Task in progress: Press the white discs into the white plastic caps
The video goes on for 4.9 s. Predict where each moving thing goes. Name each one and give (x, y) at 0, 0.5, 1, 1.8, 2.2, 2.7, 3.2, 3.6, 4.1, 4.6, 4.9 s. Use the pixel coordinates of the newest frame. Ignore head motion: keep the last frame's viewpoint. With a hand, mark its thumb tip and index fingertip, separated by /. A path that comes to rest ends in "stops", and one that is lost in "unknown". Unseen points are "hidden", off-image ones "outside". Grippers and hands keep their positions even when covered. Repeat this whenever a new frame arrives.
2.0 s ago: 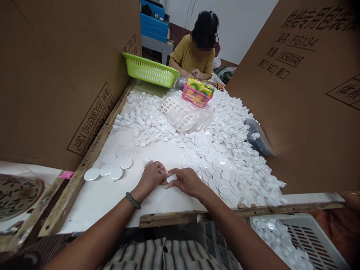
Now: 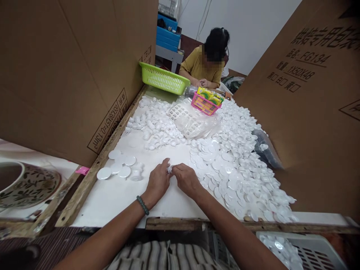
white plastic cap: (169, 170) (169, 172) (173, 183) (170, 191) (170, 190) (173, 188) (172, 182) (172, 181) (167, 177) (159, 175) (155, 174)
left hand: (169, 173)/(170, 160) (169, 175)/(171, 164) (175, 190)/(174, 176) (169, 193)/(174, 180) (169, 194)/(174, 178) (174, 184)/(170, 179) (176, 185)/(169, 179) (175, 184)/(168, 178) (170, 180)/(167, 174) (151, 175)/(156, 172) (169, 172)/(171, 167)
right hand: (176, 173)/(171, 176) (177, 174)/(172, 177) (181, 177)/(180, 179) (179, 196)/(176, 199) (177, 190)/(174, 194) (175, 190)/(172, 183) (172, 190)/(172, 179) (170, 189)/(170, 179) (190, 155)/(190, 156) (191, 148)/(189, 149) (191, 149)/(190, 153)

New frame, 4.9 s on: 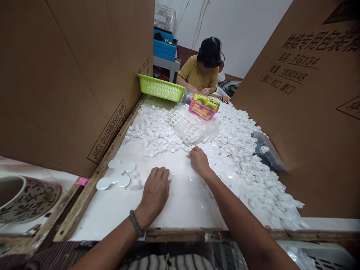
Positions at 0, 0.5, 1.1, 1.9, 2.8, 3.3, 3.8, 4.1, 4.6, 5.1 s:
white plastic cap: (153, 183) (145, 181) stops
white plastic cap: (169, 177) (172, 170) (172, 173) (177, 190) (176, 192) (161, 178) (154, 174) stops
white plastic cap: hidden hidden hidden hidden hidden (175, 171) (177, 184) (177, 183) (175, 182) (172, 179)
left hand: (167, 180)/(170, 174) (169, 176)/(169, 164) (170, 178)/(171, 166) (179, 187)/(171, 184) (176, 189)/(171, 187) (162, 180)/(163, 178) (178, 187)/(179, 182) (176, 187)/(178, 185) (173, 187)/(175, 187) (172, 184)/(171, 177)
right hand: (190, 154)/(189, 159) (177, 170)/(173, 173) (177, 173)/(172, 174) (175, 193)/(178, 190) (180, 185)/(179, 179) (180, 165)/(176, 163) (183, 157)/(184, 160) (179, 172)/(178, 176) (176, 173)/(177, 178) (179, 179)/(178, 182)

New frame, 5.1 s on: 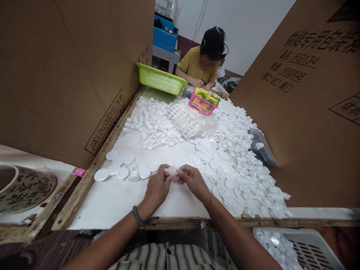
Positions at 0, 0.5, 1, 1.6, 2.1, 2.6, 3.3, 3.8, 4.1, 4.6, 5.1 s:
white plastic cap: (172, 172) (184, 176) (178, 186) (180, 186) (180, 188) (178, 188) (177, 187) (166, 184) (159, 183) (148, 180) (148, 180)
left hand: (172, 176)/(171, 169) (176, 181)/(179, 176) (178, 179)/(176, 181) (180, 180)/(173, 182) (182, 184)/(173, 185) (180, 184)/(172, 182) (176, 182)/(172, 181) (163, 182)/(167, 180) (158, 180)/(161, 180) (180, 183)/(179, 173) (173, 176)/(174, 165)
right hand: (178, 172)/(177, 174) (191, 178)/(188, 176) (182, 189)/(178, 185) (180, 188)/(177, 180) (178, 191)/(178, 183) (179, 191)/(177, 181) (176, 191)/(176, 182) (193, 168)/(186, 161) (185, 153)/(180, 152) (181, 155)/(179, 151) (183, 167)/(183, 165)

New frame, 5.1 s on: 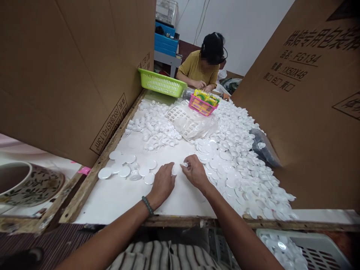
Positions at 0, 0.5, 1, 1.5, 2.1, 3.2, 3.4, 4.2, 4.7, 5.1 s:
white plastic cap: (175, 170) (174, 171) (172, 171) (179, 180) (181, 182) (180, 184) (179, 181) (180, 184) stops
small white disc: (184, 164) (180, 166) (173, 170) (179, 178) (181, 182) (180, 184) (179, 181) (180, 184) stops
left hand: (173, 175)/(174, 164) (172, 176)/(173, 165) (171, 175)/(172, 164) (179, 177)/(177, 175) (182, 178)/(175, 178) (181, 180)/(175, 180) (181, 182)/(175, 179) (182, 183)/(175, 181) (179, 187)/(175, 182) (178, 187)/(176, 182)
right hand: (182, 166)/(182, 164) (181, 167)/(182, 171) (179, 173)/(176, 177) (182, 178)/(179, 171) (180, 185)/(180, 183) (176, 187)/(180, 183) (176, 187)/(180, 179) (174, 190)/(182, 186) (176, 191)/(177, 178) (177, 191)/(177, 179)

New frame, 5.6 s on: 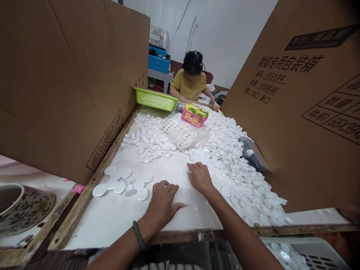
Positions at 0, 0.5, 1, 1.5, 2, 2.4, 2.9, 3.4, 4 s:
white plastic cap: hidden (171, 177) (167, 178) (163, 185) (164, 184) (162, 185) (165, 185) (174, 194) (174, 199)
left hand: (182, 201)/(178, 192) (148, 193)/(156, 195) (162, 188)/(165, 190) (162, 188)/(165, 182) (158, 187)/(162, 187) (158, 187)/(161, 186) (161, 189)/(162, 183) (173, 199)/(172, 193) (171, 195)/(171, 193)
right hand: (190, 173)/(187, 168) (172, 176)/(170, 175) (169, 168)/(166, 167) (169, 165)/(171, 170) (172, 183)/(168, 188) (168, 184)/(167, 189) (169, 183)/(168, 187) (183, 194)/(179, 194) (176, 203)/(171, 195)

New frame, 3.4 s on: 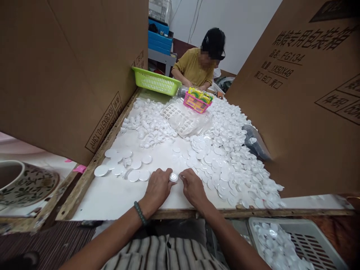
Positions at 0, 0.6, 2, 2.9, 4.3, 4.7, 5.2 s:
white plastic cap: (174, 177) (173, 181) (174, 183) (172, 181) (150, 169) hidden hidden
small white disc: hidden hidden hidden hidden (173, 138) (166, 152) (167, 153)
left hand: (172, 181)/(172, 176) (171, 178)/(170, 176) (176, 182)/(169, 180) (170, 176)/(167, 175) (176, 173)/(171, 159) (176, 173)/(168, 161) (174, 173)/(168, 160)
right hand: (182, 177)/(178, 177) (175, 185)/(171, 178) (174, 188)/(174, 179) (171, 183)/(170, 182) (174, 141)/(172, 143) (168, 153)/(165, 156) (169, 158)/(167, 160)

